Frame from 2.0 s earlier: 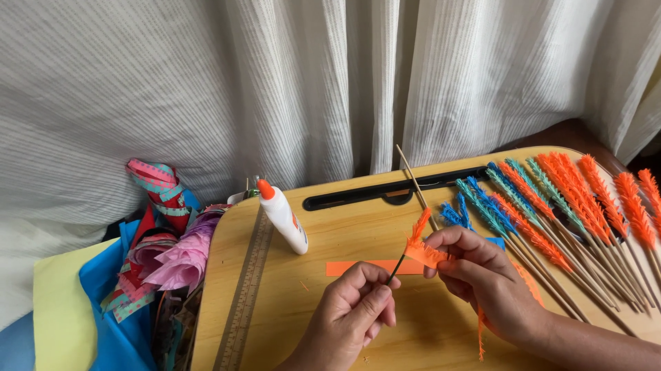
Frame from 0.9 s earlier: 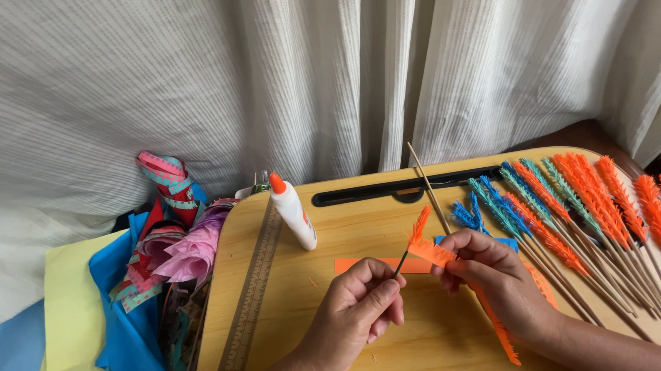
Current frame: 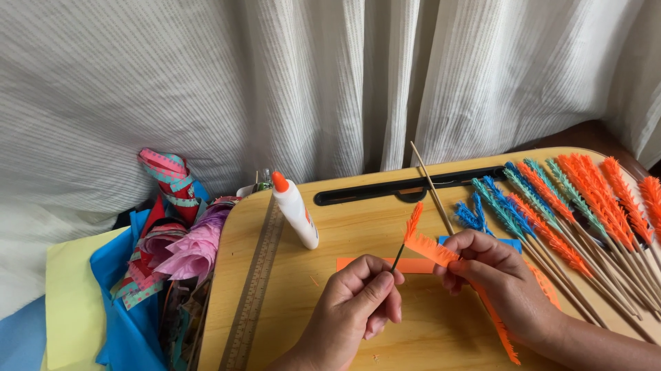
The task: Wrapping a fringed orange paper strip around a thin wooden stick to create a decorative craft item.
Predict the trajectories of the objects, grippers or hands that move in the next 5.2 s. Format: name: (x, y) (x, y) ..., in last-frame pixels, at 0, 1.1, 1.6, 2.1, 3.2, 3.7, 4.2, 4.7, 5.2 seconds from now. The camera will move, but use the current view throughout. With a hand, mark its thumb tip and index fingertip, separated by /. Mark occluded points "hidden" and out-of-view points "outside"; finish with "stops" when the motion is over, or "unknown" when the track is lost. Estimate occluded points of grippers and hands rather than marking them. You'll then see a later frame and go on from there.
thin green stick with orange fringed tip: (399, 257) (389, 252) (392, 255) (419, 277) (429, 283) (429, 284) (430, 286) stops
fringed orange paper strip: (450, 259) (449, 259) (454, 263) (450, 319) (462, 302) (459, 304) (460, 305) (461, 307) (465, 310)
left hand: (389, 276)/(397, 285) (386, 273)/(391, 281) (384, 274)/(397, 283) (409, 294)/(419, 305) (418, 300)/(429, 312) (420, 302)/(429, 311) (419, 301)/(429, 315) (421, 304)/(428, 312) (423, 304)/(428, 311)
right hand: (452, 259)/(443, 259) (451, 259)/(444, 261) (455, 265)/(449, 265) (442, 277)/(419, 235) (445, 271)/(438, 272) (445, 272)/(437, 276) (448, 273)/(440, 279) (442, 279)/(440, 283) (441, 280)/(441, 288)

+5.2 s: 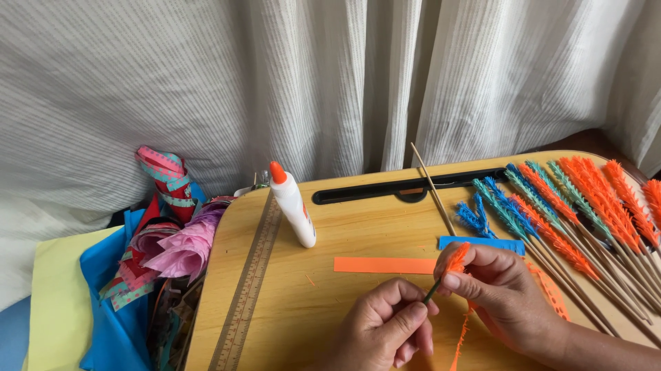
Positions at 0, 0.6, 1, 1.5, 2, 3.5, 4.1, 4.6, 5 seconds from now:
thin green stick with orange fringed tip: (433, 290) (431, 290) (435, 291) (446, 299) (446, 297) (439, 293) (442, 293) (440, 286) (429, 281)
fringed orange paper strip: (470, 310) (473, 310) (471, 316) (483, 316) (483, 311) (467, 310) (471, 305) (469, 297) (463, 295)
left hand: (425, 306)/(430, 313) (426, 306)/(427, 312) (430, 308)/(429, 313) (441, 330)/(452, 338) (440, 340)/(452, 344) (436, 324)/(442, 331) (441, 333)/(445, 328) (440, 333)/(444, 337) (428, 320)/(431, 328)
right hand: (445, 279)/(444, 287) (446, 278)/(435, 264) (444, 277)/(448, 288) (454, 279)/(459, 294) (456, 275)/(457, 283) (452, 274)/(460, 259) (457, 275)/(464, 228) (459, 270)/(464, 211) (457, 274)/(466, 200)

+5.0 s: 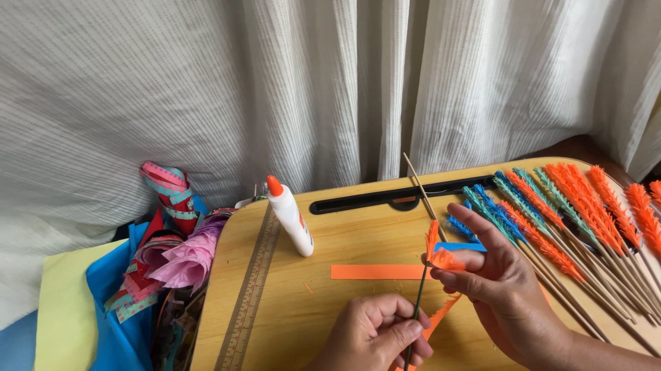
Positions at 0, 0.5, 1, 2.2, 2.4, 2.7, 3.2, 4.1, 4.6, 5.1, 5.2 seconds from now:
thin green stick with orange fringed tip: (421, 285) (419, 282) (427, 289) (421, 279) (424, 282) (433, 289) (433, 285) stops
fringed orange paper strip: (453, 299) (449, 295) (452, 296) (462, 301) (458, 300) (462, 300) (460, 297) (460, 299) (461, 299) (465, 300) (467, 299)
left hand: (421, 323)/(424, 331) (412, 319)/(419, 321) (419, 324)/(422, 329) (419, 313)/(408, 317) (424, 315)/(410, 320) (437, 326)/(426, 325) (427, 323)/(426, 331) (423, 315)/(420, 327) (429, 321)/(419, 324) (435, 328)/(417, 326) (434, 327)/(427, 324)
right hand: (447, 278)/(455, 208) (446, 274)/(455, 202) (444, 276)/(459, 202) (462, 275)/(462, 201) (450, 274)/(464, 201) stops

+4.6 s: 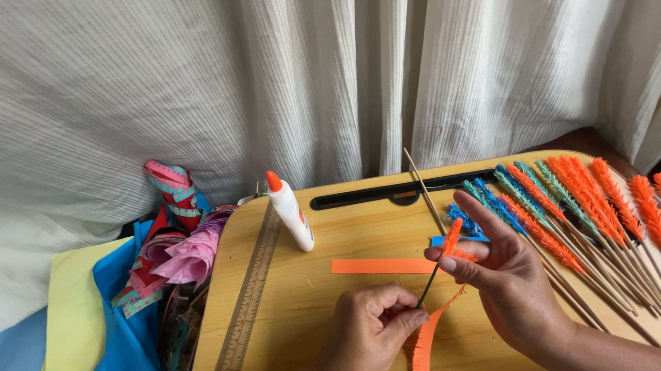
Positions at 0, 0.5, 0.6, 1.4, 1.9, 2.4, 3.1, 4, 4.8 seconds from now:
left hand: (427, 313)/(418, 317) (434, 320)/(416, 318) (433, 319)/(426, 317) (432, 318)/(425, 337) (430, 316)/(421, 336) (430, 315)/(421, 335) (429, 317)/(416, 330) (429, 313)/(421, 327) (423, 312)/(434, 320)
right hand: (445, 261)/(460, 195) (446, 262)/(455, 198) (449, 262)/(455, 196) (449, 254)/(463, 190) (451, 259)/(466, 189) (449, 259)/(470, 188) (446, 255)/(472, 189) (446, 250)/(463, 191) (447, 254)/(451, 196)

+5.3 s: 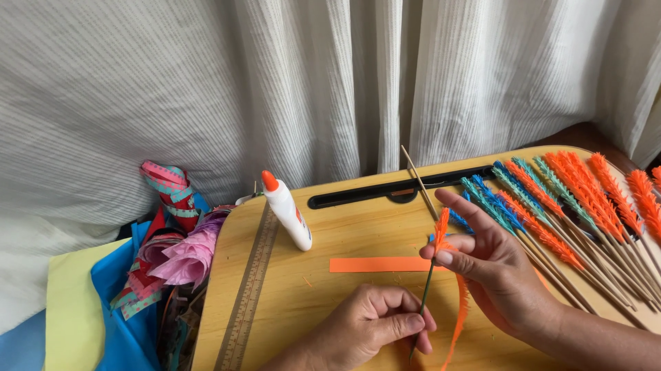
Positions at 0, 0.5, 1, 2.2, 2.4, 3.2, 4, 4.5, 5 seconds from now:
fringed orange paper strip: (463, 294) (480, 295) (475, 293) (472, 293) (447, 297) (492, 304) (480, 306) (481, 311) (482, 304)
left hand: (426, 321)/(430, 328) (426, 315)/(429, 322) (426, 312)/(421, 323) (419, 314)/(421, 320) (417, 311)/(423, 316) (414, 310)/(416, 318) (415, 303)/(428, 321) (418, 304)/(432, 309) (422, 309)/(434, 321)
right hand: (440, 255)/(442, 195) (440, 255)/(452, 189) (442, 255)/(452, 189) (440, 268)/(454, 183) (434, 279)/(464, 181) (443, 251)/(461, 183) (436, 266)/(450, 193) (437, 267)/(457, 192) (439, 262)/(457, 189)

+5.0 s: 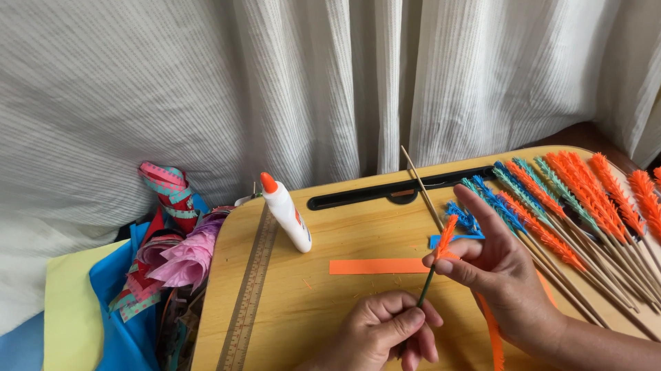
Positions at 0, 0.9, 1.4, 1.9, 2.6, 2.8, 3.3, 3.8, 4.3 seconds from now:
fringed orange paper strip: (484, 307) (481, 301) (480, 299) (481, 297) (396, 299) (395, 295) stops
right hand: (441, 264)/(458, 191) (442, 260)/(452, 190) (442, 260)/(455, 191) (461, 245)/(456, 188) (446, 267)/(453, 182) (444, 268)/(451, 186) (445, 266)/(445, 190) (439, 267)/(449, 190) (437, 271)/(450, 192)

